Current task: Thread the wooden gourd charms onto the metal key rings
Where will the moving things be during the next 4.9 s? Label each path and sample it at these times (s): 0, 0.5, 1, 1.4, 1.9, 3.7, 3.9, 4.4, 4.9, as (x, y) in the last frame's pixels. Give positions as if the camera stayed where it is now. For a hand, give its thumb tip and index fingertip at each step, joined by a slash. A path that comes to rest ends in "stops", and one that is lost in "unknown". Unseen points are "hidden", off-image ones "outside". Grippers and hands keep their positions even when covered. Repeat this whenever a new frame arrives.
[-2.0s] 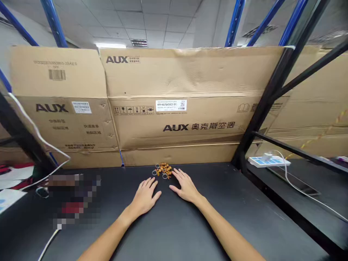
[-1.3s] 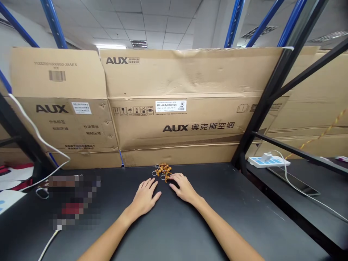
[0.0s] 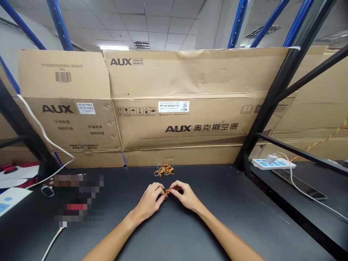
metal key ring: (164, 192) (164, 192) (164, 192) (164, 191) (164, 190) (151, 185) stops

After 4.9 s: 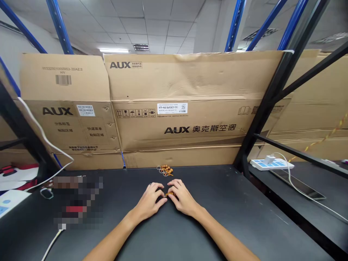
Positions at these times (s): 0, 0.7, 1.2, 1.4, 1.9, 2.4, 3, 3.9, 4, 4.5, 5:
wooden gourd charm: (170, 194) (170, 193) (169, 194) (169, 194) (174, 185) (176, 182) hidden hidden hidden hidden hidden
metal key ring: (165, 195) (165, 194) (164, 194) (165, 195) (158, 187) hidden hidden hidden hidden hidden hidden
wooden gourd charm: hidden hidden hidden hidden hidden (169, 173) (170, 189) (170, 192) (170, 194) (170, 193) (169, 190)
left hand: (165, 198)/(165, 199) (164, 197)/(166, 200) (164, 197)/(163, 201) (163, 196)/(164, 199) (156, 188)/(157, 190) (169, 185)/(170, 178) (166, 201)/(170, 197) (167, 197)/(166, 195) (168, 198)/(168, 197) (165, 195)/(167, 198) (165, 196)/(169, 199)
right hand: (171, 194)/(169, 195) (170, 193)/(169, 194) (170, 195)/(168, 195) (171, 193)/(169, 194) (176, 187)/(173, 186) (179, 184)/(176, 183) (173, 192)/(168, 188) (172, 193)/(170, 194) stops

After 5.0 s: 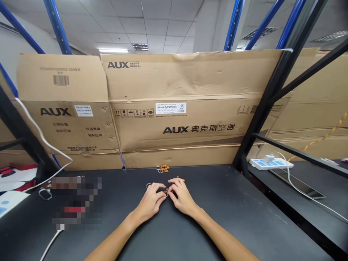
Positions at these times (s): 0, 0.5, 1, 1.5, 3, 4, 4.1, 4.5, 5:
wooden gourd charm: (168, 191) (169, 187) (173, 185) (173, 184) hidden hidden hidden hidden hidden
metal key ring: (166, 193) (167, 195) (153, 184) hidden hidden hidden hidden hidden hidden
left hand: (164, 196)/(168, 199) (165, 198)/(167, 201) (154, 186)/(154, 187) (168, 180)/(167, 173) (165, 197)/(166, 200) stops
right hand: (170, 193)/(169, 195) (173, 189)/(172, 191) (176, 186)/(174, 186) (177, 185)/(175, 185) (171, 193)/(170, 196) (171, 192)/(170, 194) (171, 192)/(170, 194) (171, 192)/(169, 192) (172, 191)/(170, 191)

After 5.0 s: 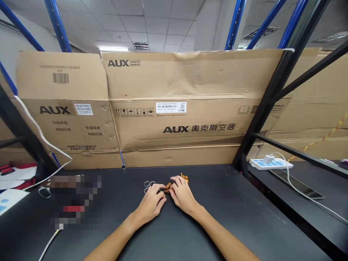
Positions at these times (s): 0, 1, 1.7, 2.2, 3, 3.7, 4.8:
wooden gourd charm: (168, 187) (170, 190) (169, 193) (169, 195) (169, 192) (174, 187) hidden
left hand: (165, 198)/(166, 201) (163, 196)/(164, 196) (165, 198)/(164, 200) (164, 197)/(164, 199) (164, 197)/(165, 200) (163, 196)/(164, 199) (162, 196)/(164, 185)
right hand: (171, 190)/(170, 190) (172, 191)/(170, 191) (171, 191)/(169, 192) (171, 191)/(169, 192) (172, 189)/(170, 191) (176, 185)/(174, 186) (172, 190)/(167, 182)

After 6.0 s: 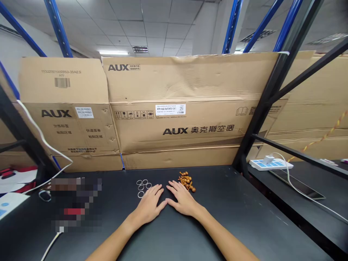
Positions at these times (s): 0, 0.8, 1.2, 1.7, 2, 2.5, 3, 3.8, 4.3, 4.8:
left hand: (166, 202)/(165, 189) (165, 199)/(161, 187) (164, 201)/(165, 188) (163, 196)/(167, 195) (163, 197)/(165, 199) (163, 195)/(165, 198) (162, 192)/(163, 197) (163, 193)/(164, 198) (165, 195)/(162, 203) (164, 194)/(163, 202)
right hand: (168, 200)/(166, 186) (175, 189)/(171, 185) (179, 193)/(170, 188) (173, 192)/(172, 189) (174, 193)/(172, 192) (171, 193)/(169, 193) (169, 193)/(167, 192) stops

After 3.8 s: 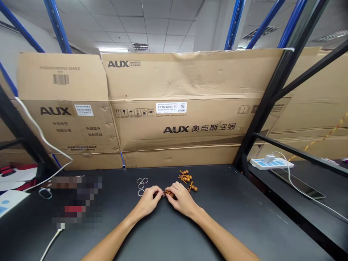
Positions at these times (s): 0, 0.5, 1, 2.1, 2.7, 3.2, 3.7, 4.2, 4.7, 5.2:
wooden gourd charm: (169, 194) (170, 193) (168, 194) (168, 193) (169, 191) (168, 192) (166, 166) stops
metal key ring: (163, 194) (164, 193) (163, 191) (164, 192) (164, 192) (163, 188) (160, 167) stops
left hand: (163, 191)/(164, 197) (165, 194)/(162, 201) (164, 192)/(164, 201) (165, 197)/(164, 202) (164, 194)/(166, 198) (165, 199)/(167, 197) (164, 198)/(166, 188) (164, 198)/(165, 187) (164, 196)/(158, 184) (162, 194)/(162, 185)
right hand: (168, 194)/(166, 192) (169, 194)/(166, 193) (169, 193)/(166, 193) (170, 191)/(167, 191) (172, 189)/(170, 190) (169, 195)/(169, 196) (168, 197)/(167, 184) (168, 196)/(167, 184) (172, 190)/(169, 183) (181, 186)/(174, 179)

